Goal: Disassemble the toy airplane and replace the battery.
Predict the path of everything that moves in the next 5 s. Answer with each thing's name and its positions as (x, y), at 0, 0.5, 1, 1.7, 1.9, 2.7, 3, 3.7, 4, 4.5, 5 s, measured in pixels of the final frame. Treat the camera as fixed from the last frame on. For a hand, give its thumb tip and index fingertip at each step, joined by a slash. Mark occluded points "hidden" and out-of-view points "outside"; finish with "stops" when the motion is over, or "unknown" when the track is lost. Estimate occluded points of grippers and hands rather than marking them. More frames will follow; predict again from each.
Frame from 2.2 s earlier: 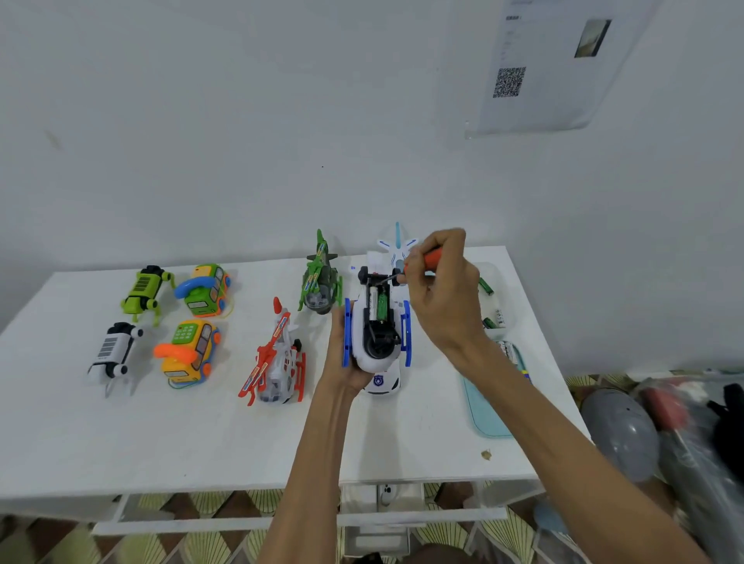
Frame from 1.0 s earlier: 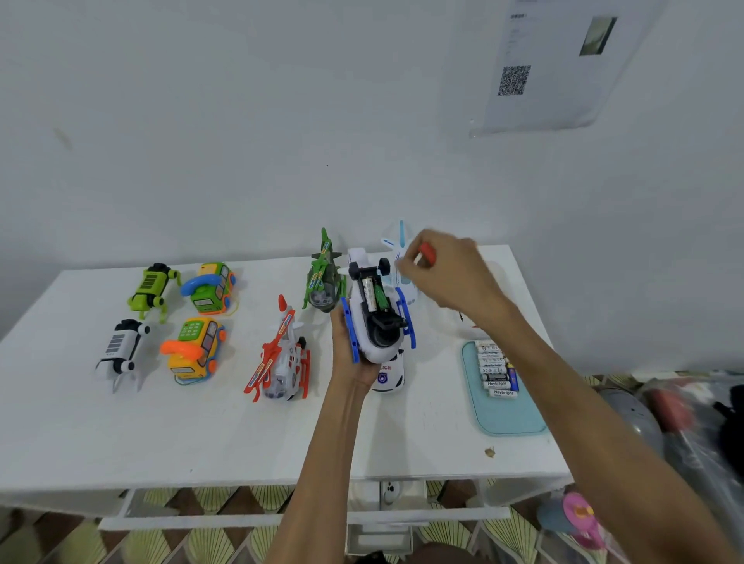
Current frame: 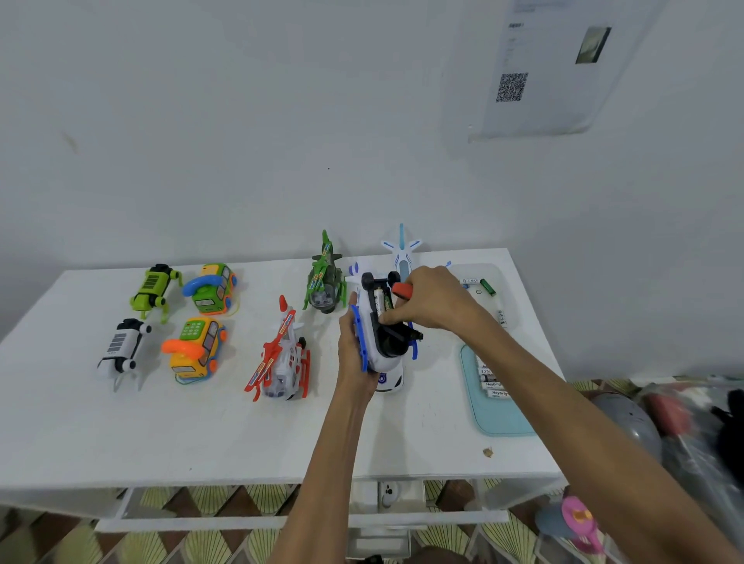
white and blue toy helicopter: (382, 326) (378, 325) (380, 327) (381, 324) (380, 325) (401, 324) (425, 336) (427, 341) (427, 343) (423, 339) (416, 331)
orange-handled screwdriver: (402, 291) (393, 296) (394, 289) (404, 289) (407, 290) (500, 328) (495, 378) (516, 376) (512, 390) (519, 286) (473, 289)
white battery: (380, 301) (376, 300) hidden hidden hidden hidden hidden (507, 408) stops
green battery: hidden hidden hidden (385, 298) (392, 308) hidden hidden (499, 398) stops
dark green battery: hidden hidden hidden hidden hidden hidden (432, 319) (433, 323) (433, 323) (424, 320) (418, 312)
left hand: (355, 310)/(377, 308) (353, 309)/(377, 305) (354, 311)/(382, 312) (359, 305)/(376, 301) (364, 307)/(357, 288) (384, 302)/(402, 305) (408, 312)/(416, 319) (404, 317)/(429, 320) (410, 328)/(428, 330) (417, 318)/(425, 319) (392, 314)/(420, 316)
right hand: (381, 320)/(411, 310) (385, 306)/(388, 281) (373, 298)/(386, 287) (376, 308)/(407, 307) (387, 320)/(409, 313) (496, 361)/(508, 350) (501, 410)/(508, 392) (512, 414)/(517, 402) (505, 417)/(516, 400) (504, 273)/(510, 299) (456, 275)/(468, 295)

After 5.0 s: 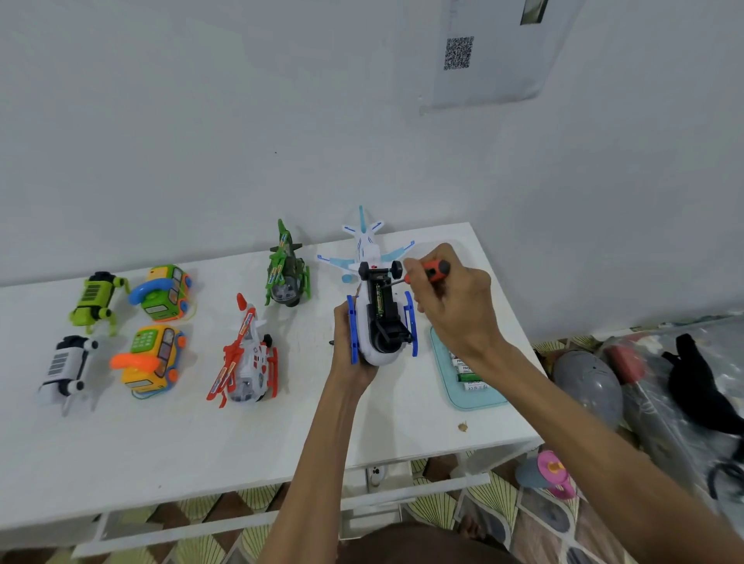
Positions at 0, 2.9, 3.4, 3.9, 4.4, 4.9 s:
white and blue toy helicopter: (381, 317) (386, 328) (379, 328) (371, 328) (373, 314) (372, 303)
orange-handled screwdriver: (431, 271) (411, 304) (417, 294) (396, 301) (459, 301) (448, 368)
left hand: (355, 303)/(384, 301) (387, 328)/(384, 325) unknown
right hand: (412, 258)/(428, 277) (396, 304)/(396, 304) (393, 291)/(398, 290) (379, 304)/(381, 292) (447, 320)/(457, 313) (454, 368)/(448, 368)

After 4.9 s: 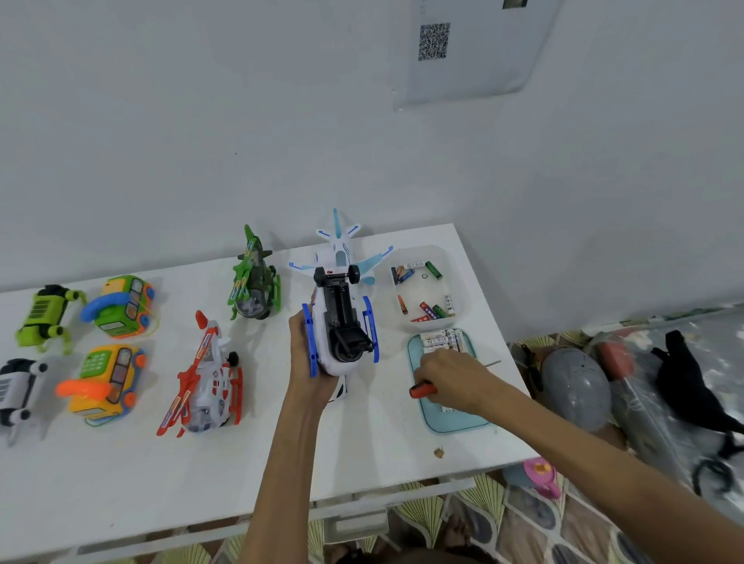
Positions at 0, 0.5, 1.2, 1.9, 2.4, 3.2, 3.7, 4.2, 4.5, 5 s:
white and blue toy helicopter: (339, 323) (344, 315) (340, 315) (342, 312) (342, 306) (344, 304) (339, 306) (343, 309) (319, 293) (320, 304)
orange-handled screwdriver: (424, 390) (420, 347) (437, 274) (418, 289) (427, 243) (367, 228) (342, 285) (356, 290) (396, 279) (364, 320)
blue and orange battery: (427, 310) (427, 310) (427, 310) (423, 288) (421, 270) (345, 266) (333, 277) (322, 275) (316, 274) (316, 289)
left hand: (310, 306)/(335, 300) (317, 298)/(341, 296) (307, 305)/(335, 295) (314, 297)/(341, 292) (322, 279)/(347, 288) (318, 287)/(340, 286) (306, 292)/(339, 286) (329, 288)/(349, 289) (296, 278)/(323, 273) (296, 290)/(323, 284)
right hand: (430, 390)/(425, 389) (417, 358)/(425, 357) (434, 284)/(447, 288) (425, 310)/(433, 300) (419, 260)/(420, 254) (343, 247)/(352, 241) (327, 288)/(329, 272) (333, 293)/(345, 294) (397, 249)/(394, 269) (372, 324)/(378, 319)

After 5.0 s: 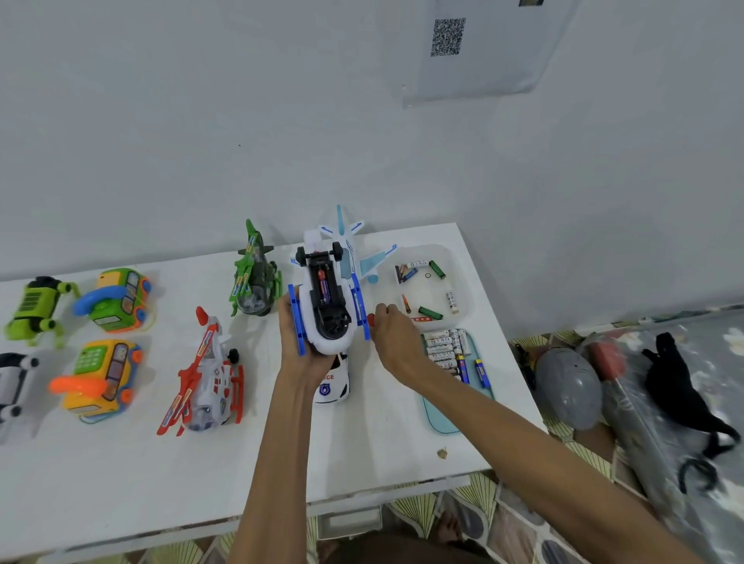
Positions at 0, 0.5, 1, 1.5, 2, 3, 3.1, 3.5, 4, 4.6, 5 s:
white and blue toy helicopter: (327, 302) (326, 305) (336, 300) (344, 299) (346, 307) (343, 304) (341, 303) (343, 298) (341, 298) (344, 300) (343, 305)
orange-handled screwdriver: (372, 320) (383, 343) stops
blue and orange battery: (324, 287) (323, 286) (331, 281) (339, 278) hidden hidden hidden hidden hidden hidden hidden
red battery: (421, 319) (421, 319) (415, 292) (353, 270) (339, 296) (337, 284) (332, 283) (333, 278) (334, 277) (335, 279) (336, 284)
green battery: (430, 313) hidden hidden hidden hidden hidden hidden (369, 248) (341, 278) (343, 277) (344, 286)
left hand: (305, 289)/(329, 282) (299, 289)/(331, 286) (302, 292)/(330, 281) (310, 285)/(344, 283) (322, 286)/(348, 289) (318, 285)/(358, 283) (323, 280)/(355, 279) (324, 262)/(351, 271) (314, 287)/(340, 285) (330, 295)/(356, 281) (320, 305)/(345, 288)
right hand: (376, 324)/(381, 318) (426, 317)/(424, 316) (420, 294)/(414, 285) (358, 258)/(365, 252) (336, 274)/(349, 291) (440, 302)/(434, 292) (432, 288)/(430, 288) (379, 229)/(375, 225) (343, 290)/(351, 280) (340, 291)/(359, 283) (354, 297)/(358, 292)

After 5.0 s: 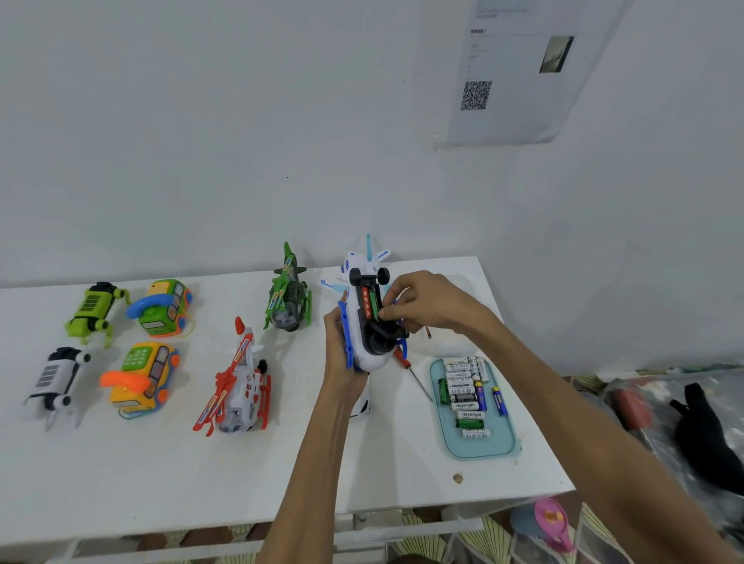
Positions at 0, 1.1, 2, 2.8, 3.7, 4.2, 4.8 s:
white and blue toy helicopter: (371, 322) (355, 319) (349, 321) (332, 319) (335, 313) (328, 311) (339, 319)
orange-handled screwdriver: (406, 363) (406, 363) (406, 363) (404, 242) (390, 257) (385, 280) (398, 261)
left hand: (350, 320)/(374, 306) (328, 308)/(363, 304) (342, 318)/(360, 308) (316, 325)/(331, 313) (318, 320)/(332, 307) (317, 316)/(321, 299) (328, 326)/(335, 311)
right hand: (383, 314)/(387, 310) (359, 280)/(381, 270) (399, 300)/(385, 310) (406, 239)/(412, 232) (391, 255)/(395, 247) (374, 276)/(391, 269) (398, 237)/(397, 248)

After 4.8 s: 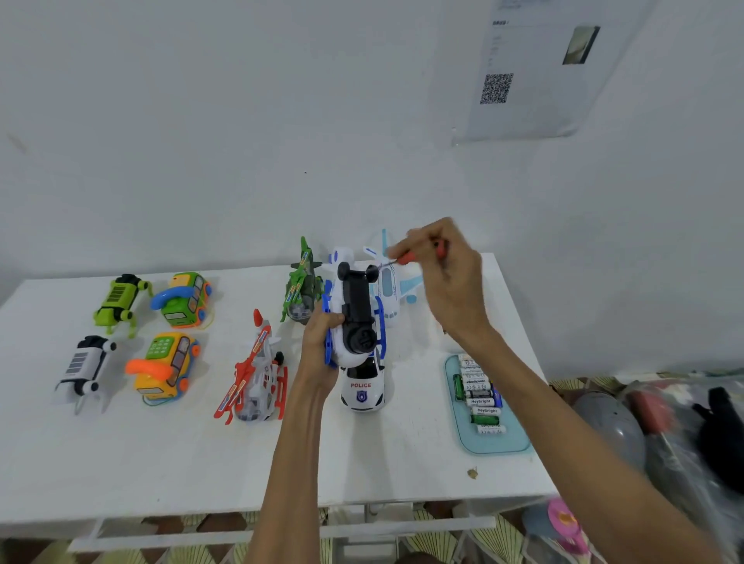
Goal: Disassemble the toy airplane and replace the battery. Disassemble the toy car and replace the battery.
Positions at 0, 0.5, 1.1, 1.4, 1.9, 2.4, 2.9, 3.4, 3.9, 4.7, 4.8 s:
white and blue toy helicopter: (356, 313) (361, 280) (220, 264) (234, 283) (240, 290) stops
orange-handled screwdriver: (418, 254) (400, 258) (205, 246) (207, 263) (202, 260) (145, 265) (139, 245) (218, 224) (423, 270) (405, 240) (397, 238)
green toy phone car with blue handset: (184, 300) (184, 300) (184, 300) (184, 300) (184, 300) (186, 300) (181, 269) (245, 236) (376, 282) (362, 293) (361, 293)
left hand: (345, 318)/(351, 305) (350, 261)/(337, 243) (213, 259)/(204, 244) (234, 283)/(224, 266) (237, 289)/(225, 270) (168, 280)/(176, 280) (175, 279)/(160, 248) (225, 248)/(238, 239) (355, 285)/(381, 288) (352, 280)/(381, 287) (349, 282)/(380, 288)
right hand: (418, 230)/(417, 241) (361, 261)/(386, 272) (227, 258)/(233, 268) (229, 279)/(229, 282) (231, 272)/(232, 281) (169, 281)/(179, 284) (165, 258)/(176, 264) (237, 226)/(249, 234) (398, 267)/(396, 275) (415, 226)/(419, 253) (405, 229)/(414, 248)

